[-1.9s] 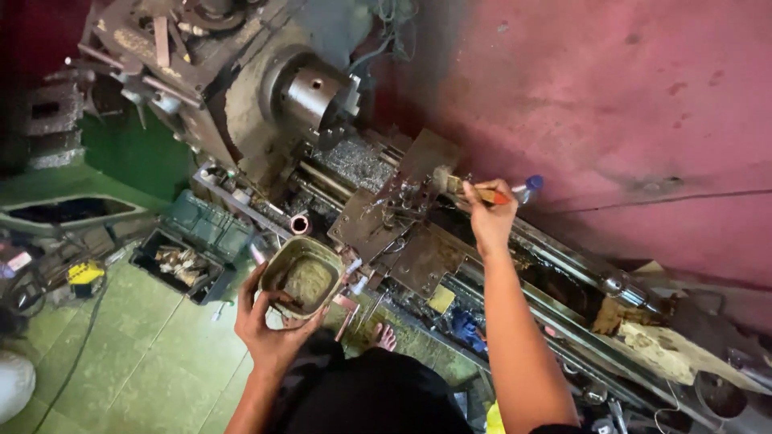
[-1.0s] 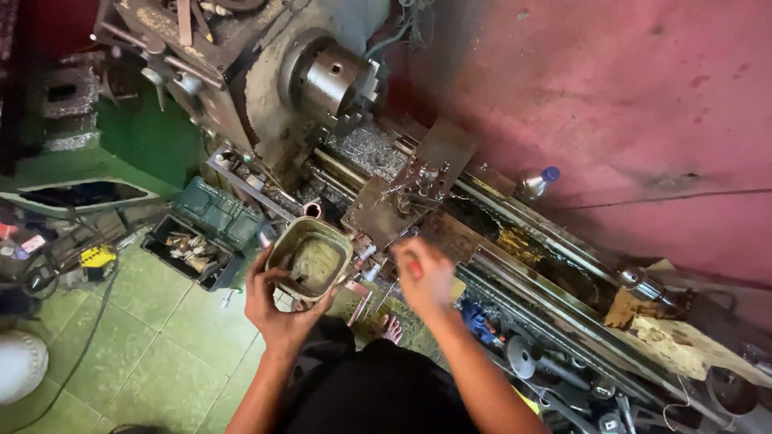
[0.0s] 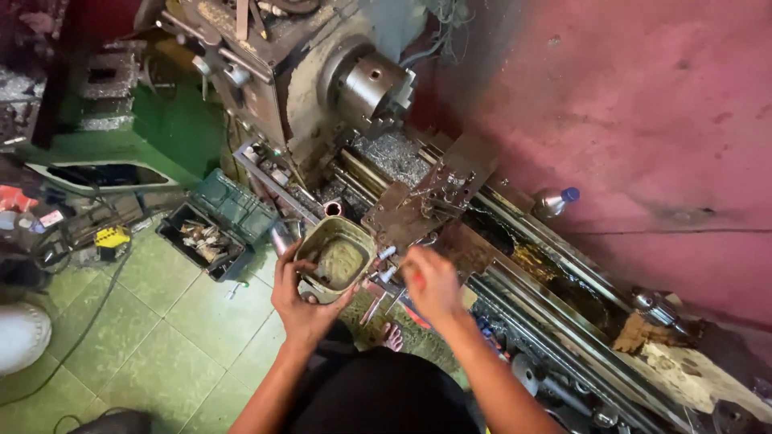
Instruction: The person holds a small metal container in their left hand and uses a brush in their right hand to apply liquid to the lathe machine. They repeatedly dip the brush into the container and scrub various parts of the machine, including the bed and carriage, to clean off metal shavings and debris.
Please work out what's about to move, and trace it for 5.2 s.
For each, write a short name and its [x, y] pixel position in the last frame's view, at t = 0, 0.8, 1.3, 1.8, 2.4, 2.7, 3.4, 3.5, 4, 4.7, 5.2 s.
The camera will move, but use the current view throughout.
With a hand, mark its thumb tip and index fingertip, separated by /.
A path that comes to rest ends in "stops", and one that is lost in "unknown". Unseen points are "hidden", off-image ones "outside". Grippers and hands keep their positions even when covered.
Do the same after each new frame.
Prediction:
small square container: [335, 256] [314, 257] [314, 250] [325, 245] [331, 249] [324, 238] [351, 242] [354, 240] [371, 246] [375, 243] [369, 241]
orange-handled paintbrush: [408, 268] [394, 250] [396, 279] [399, 279] [411, 256] [412, 263] [417, 279] [411, 283] [439, 281] [448, 255] [466, 233]
left hand: [353, 283]/[311, 269] [339, 281]/[292, 276] [338, 274]/[292, 271] [346, 272]/[302, 264] [351, 276]/[308, 266] [343, 267]/[299, 258] [367, 272]/[326, 254] [371, 271]/[329, 253] [386, 277]/[349, 255] [387, 274]/[349, 245] [379, 271]/[345, 245]
right hand: [403, 271]/[403, 269] [382, 253]/[389, 257] [391, 288]/[395, 284] [394, 284]/[399, 287] [400, 257]/[407, 260] [404, 262]/[410, 265] [407, 280]/[415, 286] [406, 291]/[412, 292] [425, 275]/[432, 275] [433, 258]/[440, 259] [462, 237]/[465, 241]

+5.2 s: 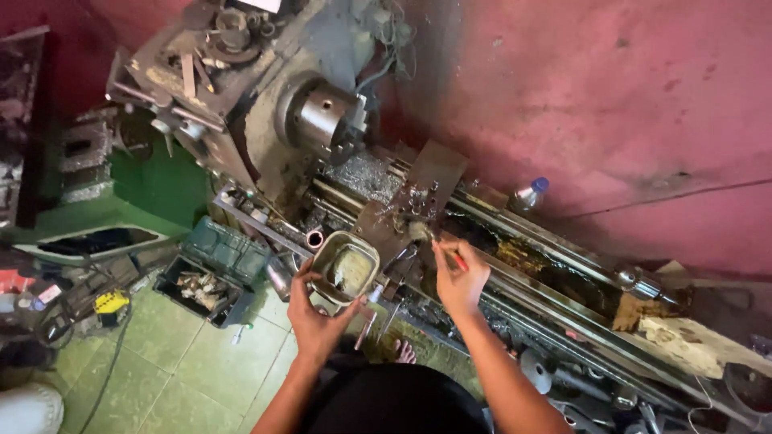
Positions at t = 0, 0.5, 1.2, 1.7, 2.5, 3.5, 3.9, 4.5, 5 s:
small square container: [345, 268] [349, 271] [361, 259] [366, 257] [369, 258] stops
orange-handled paintbrush: [439, 242] [423, 248] [428, 253] [434, 252] [451, 247] [455, 238] [438, 244] [467, 240] [494, 278]
left hand: [360, 295]/[322, 276] [366, 301]/[327, 278] [371, 291]/[339, 264] [375, 288]/[342, 257] [378, 287]/[344, 264] [379, 291]/[345, 265] [377, 290]/[345, 264] [380, 292]/[345, 264] [381, 300]/[342, 264]
right hand: [436, 247]/[439, 251] [423, 261]/[419, 259] [435, 266]/[433, 259] [445, 261]/[430, 255] [440, 244]/[445, 238] [454, 227]/[450, 238] [431, 231]/[437, 239] [468, 229]/[473, 238] [491, 272]/[497, 277]

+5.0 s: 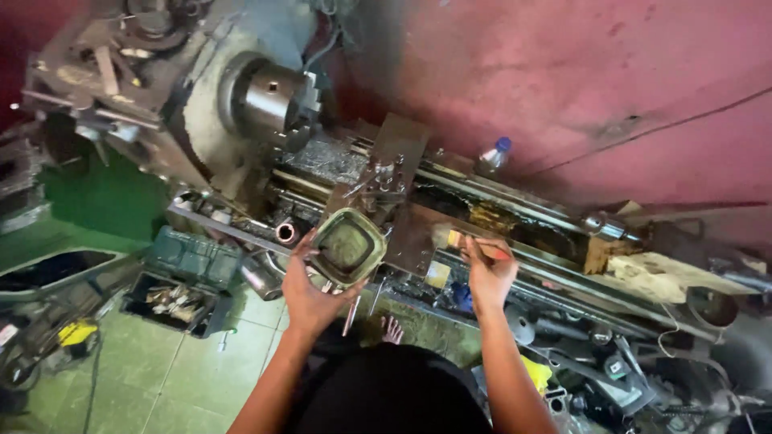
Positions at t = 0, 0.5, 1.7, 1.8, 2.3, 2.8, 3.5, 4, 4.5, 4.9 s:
orange-handled paintbrush: [470, 244] [520, 185] [522, 202] [516, 211] [509, 177] [474, 166] [435, 146] [416, 136] [384, 132] [364, 136]
left hand: [363, 283]/[317, 253] [365, 279]/[316, 248] [360, 274]/[317, 246] [362, 274]/[318, 244] [361, 275]/[318, 247] [363, 272]/[319, 247] [363, 274]/[314, 227] [362, 271]/[320, 241] [362, 268]/[318, 238] [363, 274]/[314, 230]
right hand: [467, 238]/[474, 242] [518, 177]/[521, 181] [525, 206]/[528, 208] [523, 211]/[526, 213] [510, 185]/[508, 185] [473, 161]/[484, 168] [428, 151]/[436, 147] [410, 140]/[418, 133] [377, 139]/[386, 132] [361, 141]/[366, 134]

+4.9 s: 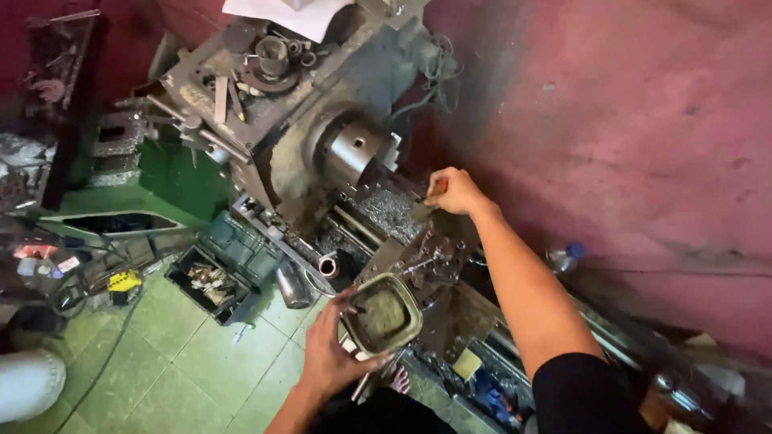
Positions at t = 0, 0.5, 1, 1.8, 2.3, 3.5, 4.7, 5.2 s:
orange-handled paintbrush: [429, 200] [440, 191] [551, 298] [462, 325] [467, 318] [582, 316] [571, 320] [566, 335]
left hand: [389, 355]/[354, 294] [389, 350]/[354, 292] [387, 353]/[354, 289] [390, 355]/[354, 312] stops
right hand: [425, 203]/[432, 199] [446, 194]/[440, 196] [547, 293]/[554, 301] [458, 326]/[460, 324] [457, 325]/[455, 322] [576, 308]/[584, 318] [570, 321]/[573, 327] [567, 336]/[572, 341]

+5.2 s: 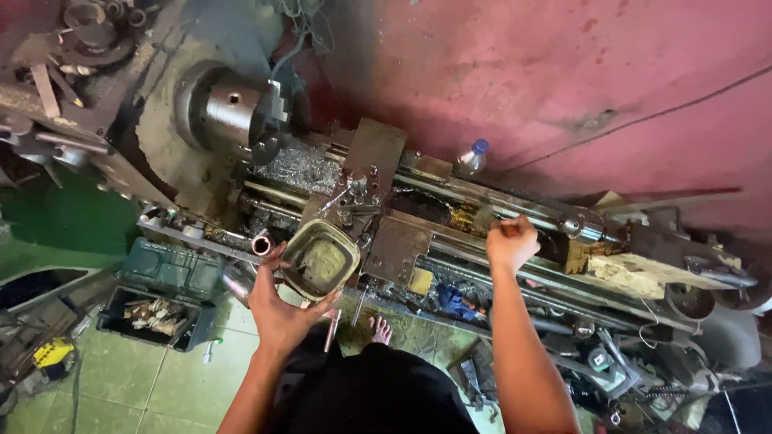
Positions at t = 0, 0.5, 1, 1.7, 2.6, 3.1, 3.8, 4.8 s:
orange-handled paintbrush: [496, 224] [509, 201] [499, 217] [510, 195] [468, 176] [415, 137] [380, 150] [377, 137]
left hand: [334, 292]/[286, 265] [333, 293]/[284, 264] [333, 291]/[284, 265] [332, 291]/[282, 265] [333, 288]/[279, 245] [334, 290]/[277, 244] [335, 290]/[283, 252] [336, 289]/[285, 256]
right hand: [497, 225]/[501, 227] [511, 207]/[509, 208] [505, 223]/[502, 222] [508, 199]/[508, 196] [478, 176]/[491, 179] [410, 136]/[420, 137] [383, 154]/[379, 154] [381, 146]/[376, 145]

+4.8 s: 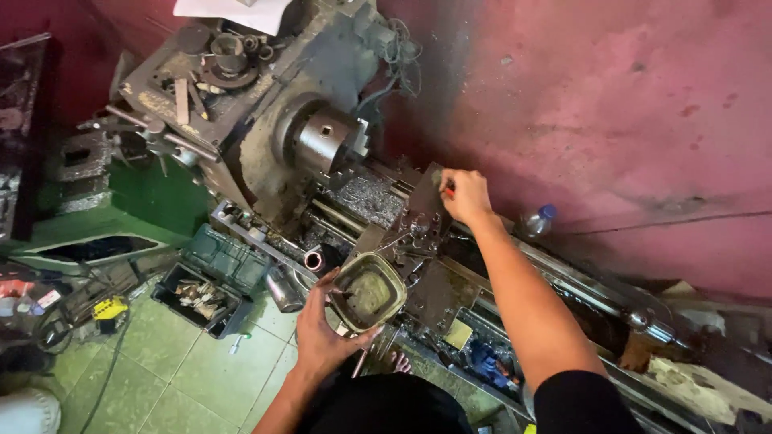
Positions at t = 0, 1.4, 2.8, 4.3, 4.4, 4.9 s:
orange-handled paintbrush: [445, 184] [456, 222] [453, 168] [486, 246] [519, 259] [550, 269]
right hand: [447, 193]/[443, 192] [455, 231]/[454, 227] [461, 179]/[454, 172] [478, 243]/[488, 248] [516, 252]/[521, 262] [547, 268]/[553, 275]

